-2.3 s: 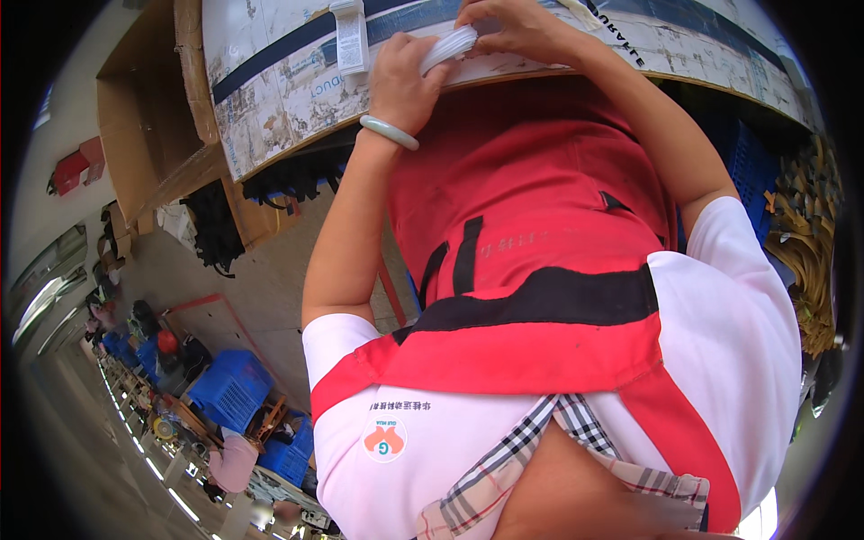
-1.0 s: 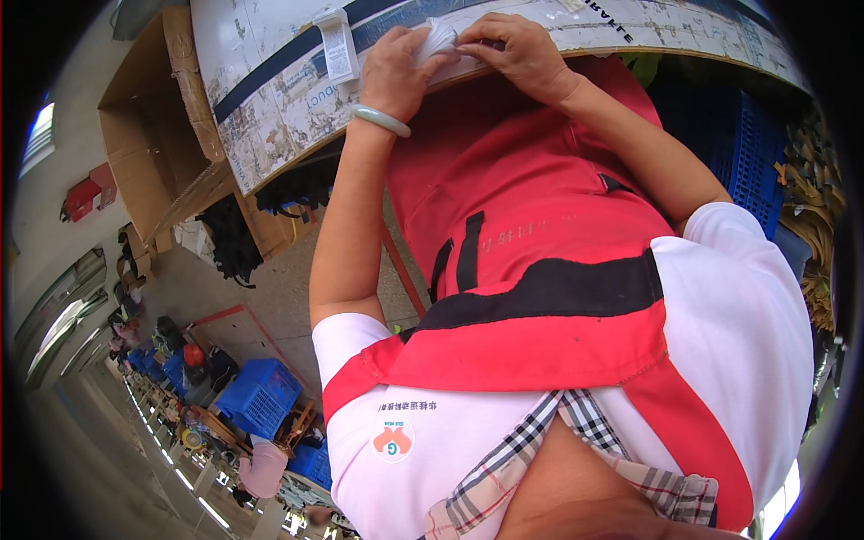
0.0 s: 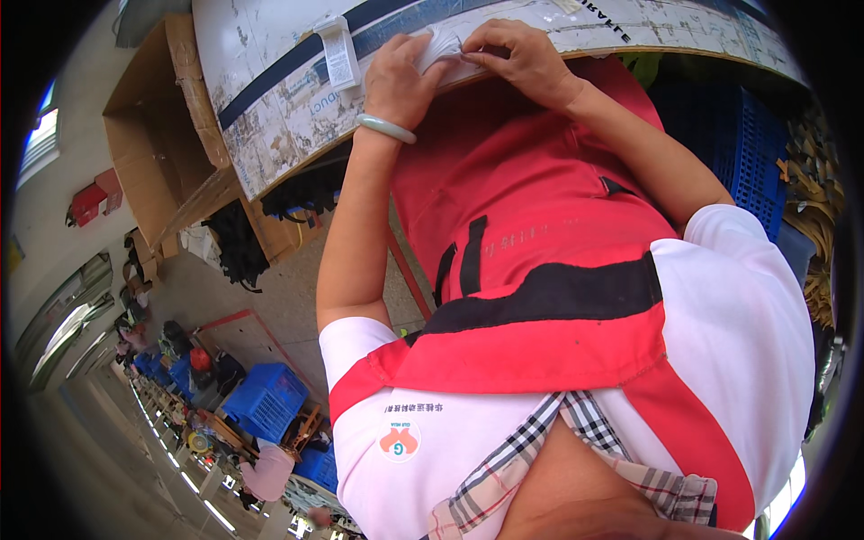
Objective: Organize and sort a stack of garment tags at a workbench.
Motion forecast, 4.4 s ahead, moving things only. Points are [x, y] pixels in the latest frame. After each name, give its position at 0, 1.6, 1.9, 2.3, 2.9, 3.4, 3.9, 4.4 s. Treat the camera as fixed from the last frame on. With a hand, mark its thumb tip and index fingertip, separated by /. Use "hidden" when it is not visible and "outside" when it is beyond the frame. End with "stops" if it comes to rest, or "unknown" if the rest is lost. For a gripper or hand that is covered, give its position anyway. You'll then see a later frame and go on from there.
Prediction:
stack of folded white garment tags: [441, 46] [442, 43] [440, 50] [444, 46] [441, 48] [452, 43] [342, 97] [346, 95]
smaller stack of folded white tags: [339, 54] [339, 54] [339, 54] [339, 54] [339, 54] [339, 54] [340, 37] [335, 63]
left hand: [447, 63]/[431, 40] [447, 59]/[435, 39] [452, 57]/[436, 41] [452, 59]/[434, 38] [452, 62]/[432, 38] [456, 52]/[439, 41] [351, 76]/[347, 68] [336, 82]/[344, 62]
right hand: [473, 53]/[470, 44] [468, 46]/[446, 24] [457, 65]/[433, 27] [445, 2]/outside outside/[392, 1] [467, 46]/[447, 22] [355, 26]/[354, 6] [349, 43]/[353, 32]

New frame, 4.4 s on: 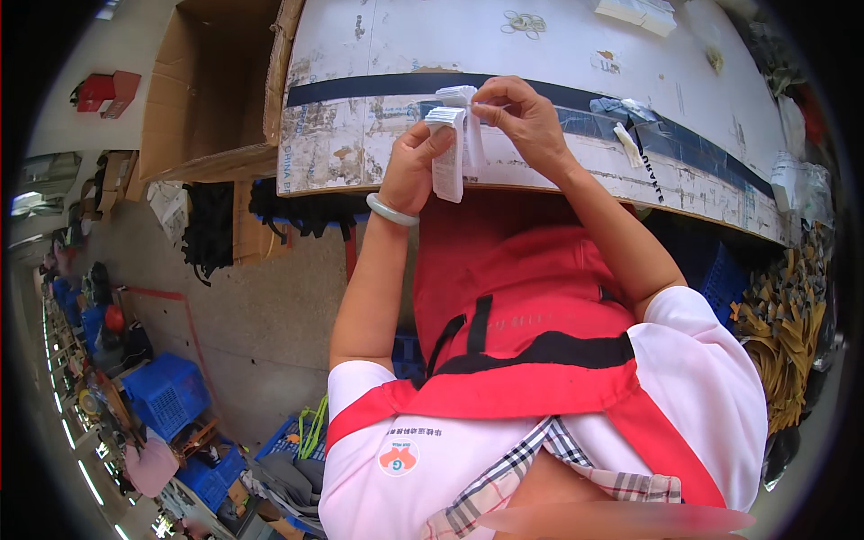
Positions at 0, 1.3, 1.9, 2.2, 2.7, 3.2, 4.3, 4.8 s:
stack of folded white garment tags: [447, 151] [497, 195] [513, 195] [507, 183] [484, 170] [493, 162] [501, 148] [501, 145]
smaller stack of folded white tags: [467, 121] [522, 151] [529, 162] [520, 158] [507, 123] [510, 127] hidden hidden
left hand: [449, 135]/[458, 120] [520, 186]/[516, 174] [508, 211]/[513, 189] [508, 198]/[512, 175] [500, 134]/[494, 116] [500, 138]/[493, 128] [503, 164]/[494, 129] [497, 164]/[494, 126]
right hand: [476, 108]/[478, 99] [528, 154]/[521, 124] [533, 182]/[516, 142] [525, 175]/[520, 149] [513, 168]/[508, 145] [520, 164]/[518, 137] [519, 163]/[522, 131] [515, 165]/[496, 108]

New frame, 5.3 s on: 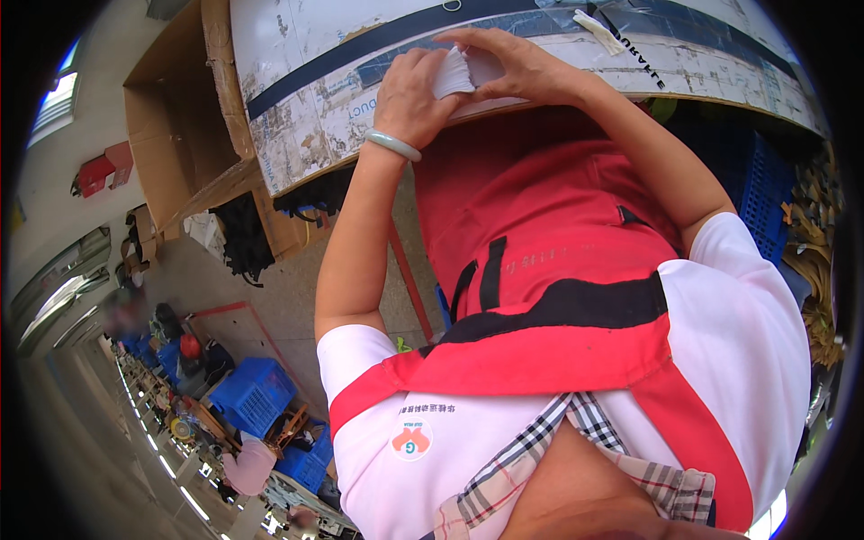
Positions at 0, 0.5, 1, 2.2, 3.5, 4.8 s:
stack of folded white garment tags: [452, 74] [452, 77] [455, 76] [448, 75] [422, 102] [439, 89]
thin rubber band: [452, 4] [452, 4] hidden hidden [422, 97] hidden
left hand: [463, 94]/[445, 54] [457, 96]/[444, 52] [466, 101]/[446, 56] [465, 92]/[441, 54] [440, 97]/[418, 65] [430, 101]/[396, 53]
right hand: [478, 90]/[441, 34] [455, 43]/[457, 25] [451, 9]/[436, 5] [451, 9]/[455, 6] [445, 117]/[427, 102] [450, 123]/[441, 60]

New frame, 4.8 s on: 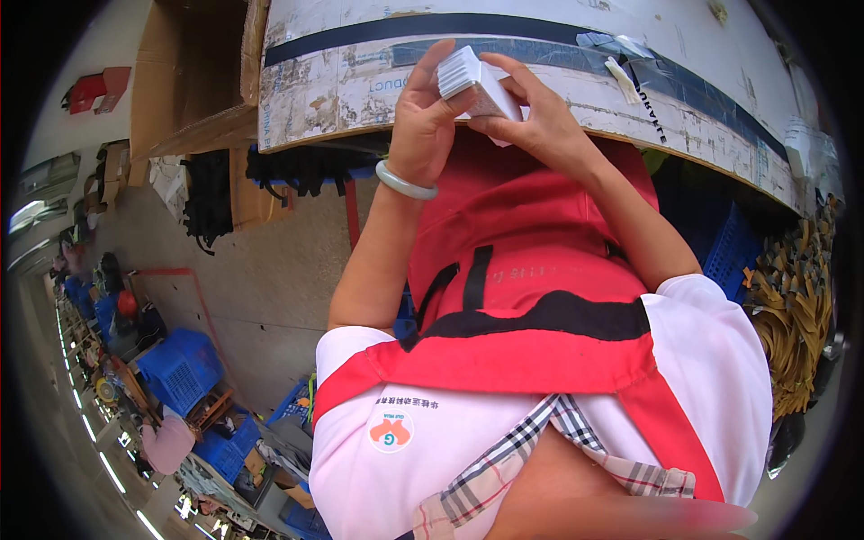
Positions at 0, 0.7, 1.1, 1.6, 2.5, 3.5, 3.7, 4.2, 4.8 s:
stack of folded white garment tags: [477, 88] [485, 87] [507, 80] [443, 71] [449, 120] [415, 108] [429, 97] [373, 44] [375, 48]
thin rubber band: hidden hidden outside [503, 4] [469, 104] [410, 92] [427, 91] hidden hidden
left hand: [468, 95]/[448, 43] [468, 106]/[471, 63] [504, 104]/[502, 60] [455, 85]/[445, 45] [465, 128]/[453, 86] [431, 105]/[382, 77] [446, 106]/[403, 64] [384, 54]/[340, 32] [452, 95]/[453, 80]
right hand: [480, 120]/[484, 64] [502, 109]/[487, 63] outside [459, 47]/[453, 40] [502, 127]/[475, 116] [450, 136]/[434, 100] [472, 110]/[460, 89] [483, 127]/[472, 121] [632, 74]/[632, 69]

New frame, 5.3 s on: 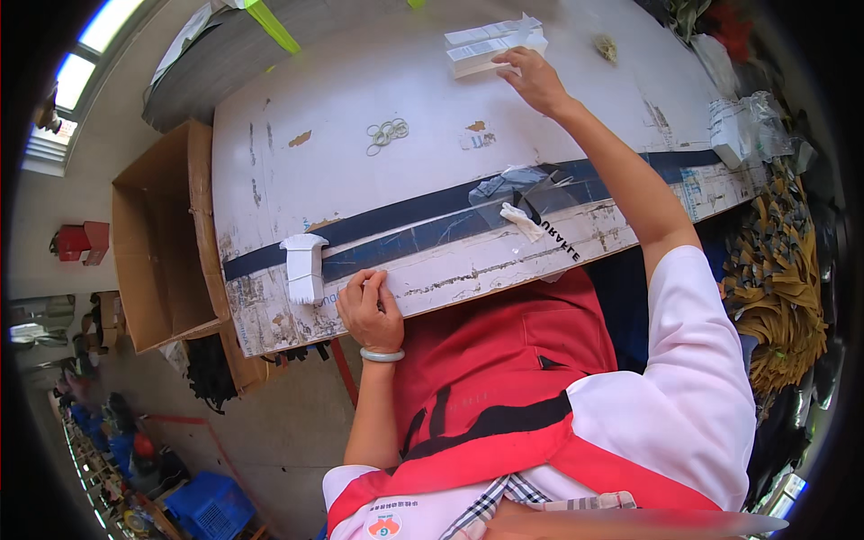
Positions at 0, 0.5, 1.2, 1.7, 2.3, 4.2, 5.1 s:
stack of long white garment tags: [491, 57] [479, 58] [451, 98] [403, 279] [440, 344] [432, 265] [439, 269]
left hand: [382, 285]/[383, 274] [382, 289]/[383, 276] [401, 278]/[404, 270] [380, 271]/[407, 266] [433, 333]/[445, 309] [460, 310]/[467, 309] [449, 301]/[445, 300]
right hand: [500, 71]/[496, 59] [512, 56]/[502, 33] [454, 116]/[455, 87] [427, 290]/[424, 253] [471, 312]/[431, 304] [419, 209]/[409, 178] [482, 289]/[476, 285]

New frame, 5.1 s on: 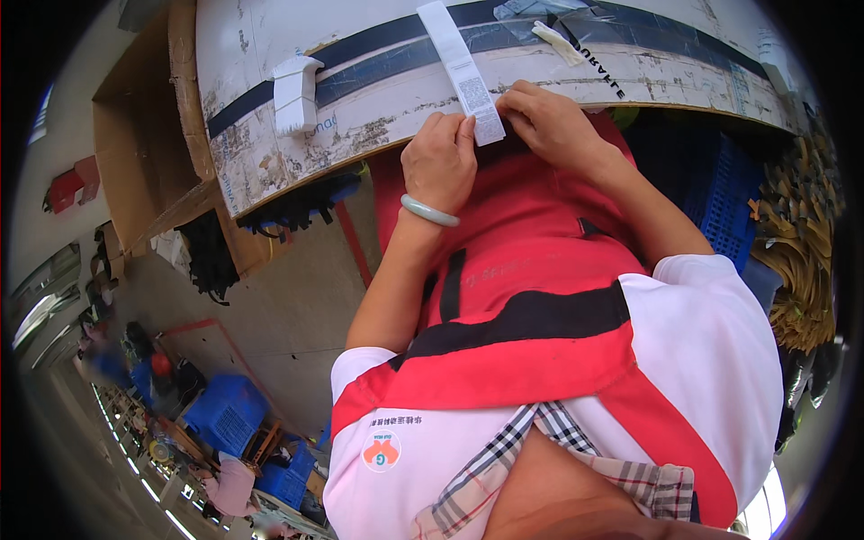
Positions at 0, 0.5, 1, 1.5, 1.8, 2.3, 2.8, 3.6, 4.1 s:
single white garment tag: hidden hidden hidden hidden hidden [475, 84] [452, 133] [459, 159] [462, 162]
left hand: [472, 121]/[466, 123] [489, 148]/[487, 143] [501, 169]/[502, 162] [475, 159]/[476, 154] [463, 155]/[464, 150] [455, 147]/[454, 134] [465, 124]/[476, 112] [470, 139]/[487, 142] [473, 144]/[491, 147]
right hand: [512, 114]/[504, 110] [561, 39]/[561, 32] [564, 43]/[565, 31] [562, 46]/[562, 37] [570, 45]/[573, 42] [470, 68]/[461, 59] [459, 115]/[455, 107] [468, 130]/[465, 126] [469, 137]/[467, 129]

